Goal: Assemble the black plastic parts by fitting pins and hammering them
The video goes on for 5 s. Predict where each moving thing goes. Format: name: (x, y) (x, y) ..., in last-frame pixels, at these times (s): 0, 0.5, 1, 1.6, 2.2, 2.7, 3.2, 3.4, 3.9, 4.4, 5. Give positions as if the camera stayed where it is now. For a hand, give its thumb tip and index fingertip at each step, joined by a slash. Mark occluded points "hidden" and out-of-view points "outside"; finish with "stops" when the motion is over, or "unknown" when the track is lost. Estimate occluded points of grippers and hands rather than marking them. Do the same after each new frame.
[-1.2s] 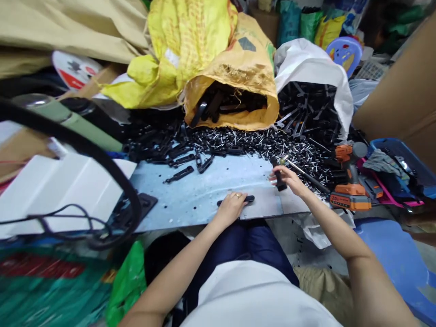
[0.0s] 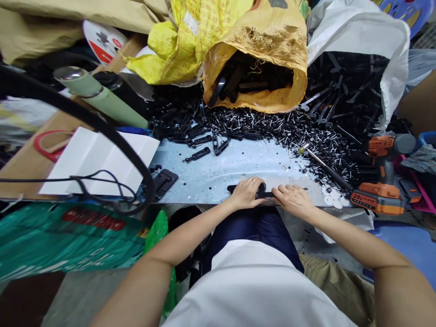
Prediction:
small brass-headed hammer: (326, 168) (326, 168) (326, 168) (326, 168) (326, 168) (326, 168) (326, 168) (326, 168) (324, 166) (310, 170) (308, 162)
black plastic channel with hinged link: (248, 190) (254, 187) (269, 187) (268, 185) (270, 185) (266, 185) (271, 185) (267, 187) (271, 187) (272, 186) (274, 184)
thin black plastic strut: (283, 193) (284, 188) (291, 199) stops
left hand: (266, 200)/(264, 185) (275, 195)/(271, 182) (273, 140)/(276, 140) (249, 181)/(252, 179) (254, 187)/(258, 183) (257, 191)/(253, 192) (259, 194)/(259, 196) (260, 191)/(258, 194) (276, 206)/(276, 190) (284, 215)/(278, 186) (283, 213)/(278, 185)
right hand: (273, 197)/(274, 194) (278, 191)/(281, 187) (301, 158)/(299, 157) (297, 145)/(298, 147) (286, 185)/(282, 185) (263, 194)/(257, 183) (254, 190)/(248, 181) (268, 197)/(263, 182) (320, 165)/(323, 166) (302, 163)/(306, 175) (301, 157)/(308, 174)

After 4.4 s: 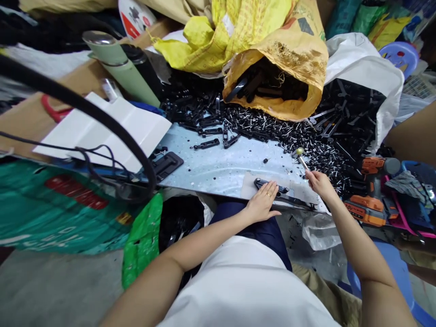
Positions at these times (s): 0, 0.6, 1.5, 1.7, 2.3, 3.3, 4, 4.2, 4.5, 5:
small brass-headed hammer: (311, 176) (312, 169) (322, 177) stops
black plastic channel with hinged link: (271, 187) (273, 186) (274, 187) (274, 199) (251, 192) (271, 260) (259, 160) (263, 153) (259, 156) (259, 156)
thin black plastic strut: (297, 202) (297, 202) (291, 197) (294, 206) (267, 197) (287, 261) (268, 158) (270, 151) (260, 151) (260, 151)
left hand: (281, 215)/(278, 188) (280, 214)/(278, 187) (278, 194)/(273, 184) (281, 194)/(269, 192) (251, 179)/(239, 187) (247, 262)/(263, 241) (268, 169)/(270, 155) (269, 152)/(266, 138) (211, 117)/(212, 115) (210, 117)/(207, 115)
right hand: (304, 169)/(306, 181) (308, 163)/(309, 180) (285, 200)/(297, 200) (292, 210)/(301, 206) (264, 187)/(276, 194) (272, 245)/(259, 241) (279, 118)/(280, 110) (267, 95)/(267, 89) (263, 93)/(262, 93) (282, 191)/(270, 190)

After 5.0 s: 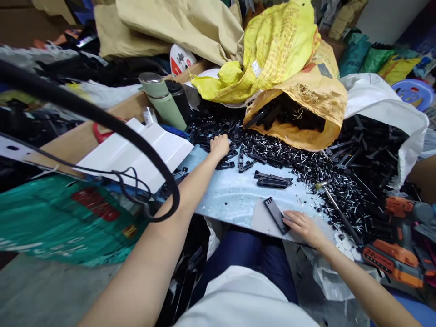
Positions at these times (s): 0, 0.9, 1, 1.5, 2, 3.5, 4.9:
black plastic channel piece: (276, 215) (287, 216) (287, 217) (285, 220) (292, 214) (294, 217) (261, 214)
short black plastic link: hidden (259, 200) (266, 203) (273, 213) (283, 215) (298, 218) hidden
left hand: (228, 142)/(226, 139) (262, 206)/(266, 198) (268, 208)/(273, 198) (278, 217)/(279, 214) (283, 218)/(289, 209) (295, 219)/(307, 211) (276, 222)/(278, 219)
right hand: (294, 225)/(281, 222) (285, 207)/(282, 199) (286, 205)/(282, 198) (286, 209)/(280, 198) (289, 221)/(287, 202) (296, 226)/(300, 202) (287, 242)/(290, 237)

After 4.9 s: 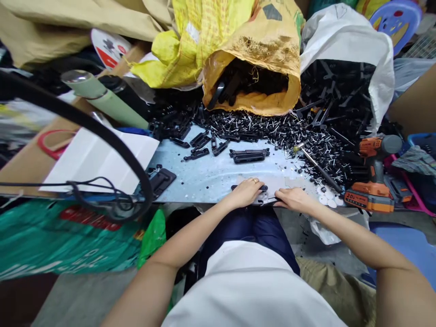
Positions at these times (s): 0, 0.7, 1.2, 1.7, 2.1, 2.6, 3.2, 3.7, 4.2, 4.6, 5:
black plastic channel piece: (249, 188) (246, 190) (249, 188) (247, 180) (249, 187) (248, 188) (249, 187) (256, 184) (258, 183) stops
thin black plastic strut: (274, 200) (280, 194) (275, 186) (276, 186) (276, 186) (279, 187) (280, 190) stops
left hand: (261, 190)/(264, 188) (266, 201)/(261, 185) (273, 183)/(267, 176) (291, 172)/(288, 162) (275, 193)/(271, 175) (266, 193)/(263, 181) (269, 200)/(265, 186) (297, 157)/(300, 159) (239, 178)/(239, 175) (242, 180)/(244, 176) (242, 181)/(245, 178)
right hand: (273, 205)/(278, 200) (272, 197)/(273, 194) (273, 189)/(276, 185) (273, 182)/(264, 179) (271, 189)/(275, 185) (270, 187)/(275, 185) (272, 193)/(278, 188) (295, 178)/(295, 176) (284, 178)/(281, 176) (276, 182)/(275, 184) (273, 183)/(274, 184)

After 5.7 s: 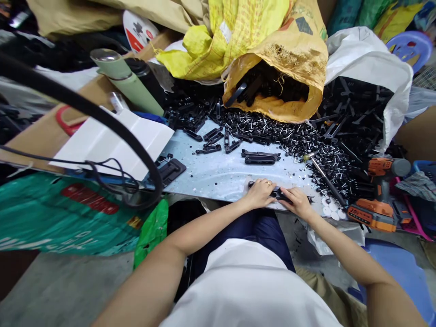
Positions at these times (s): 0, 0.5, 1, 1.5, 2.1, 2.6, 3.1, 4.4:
black plastic channel piece: (267, 189) (269, 190) (269, 249) (261, 179) (254, 159) stops
thin black plastic strut: (292, 199) (288, 197) (291, 256) (271, 180) (257, 154) stops
black plastic channel piece: hidden hidden hidden hidden hidden (279, 181) (281, 187) (268, 188)
short black plastic link: hidden hidden hidden hidden hidden (211, 142) (239, 174) hidden
left hand: (277, 200)/(277, 186) (273, 204)/(273, 188) (260, 237)/(266, 243) (275, 190)/(273, 170) (218, 129)/(216, 128) (217, 140)/(210, 143) (241, 175)/(239, 172) (263, 190)/(272, 180)
right hand: (281, 199)/(279, 188) (284, 202)/(296, 198) (304, 275)/(293, 245) (274, 140)/(275, 136) (280, 87)/(285, 87) (286, 189)/(285, 180) (283, 190)/(281, 177) (313, 127)/(308, 124)

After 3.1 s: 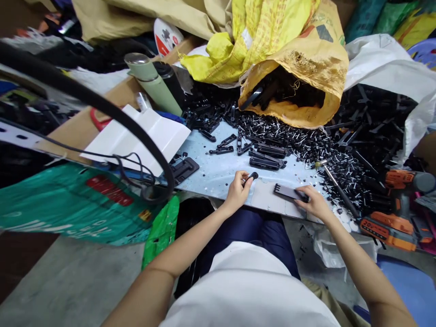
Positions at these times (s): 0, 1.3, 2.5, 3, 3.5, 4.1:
black plastic channel piece: (291, 194) (277, 194) (266, 193) (264, 195) (269, 194) (278, 197)
short black plastic link: (249, 178) hidden hidden hidden hidden (265, 201)
thin black plastic strut: hidden (332, 128) (288, 210) (296, 205) (294, 205) (306, 209)
left hand: (251, 178)/(250, 175) (271, 196)/(281, 186) (280, 200)/(280, 193) (280, 211)/(277, 195) (290, 208)/(286, 195) (283, 171)/(283, 170)
right hand: (292, 197)/(291, 184) (327, 135)/(321, 131) (286, 214)/(290, 210) (285, 208)/(288, 205) (288, 209)/(293, 206) (311, 172)/(308, 173)

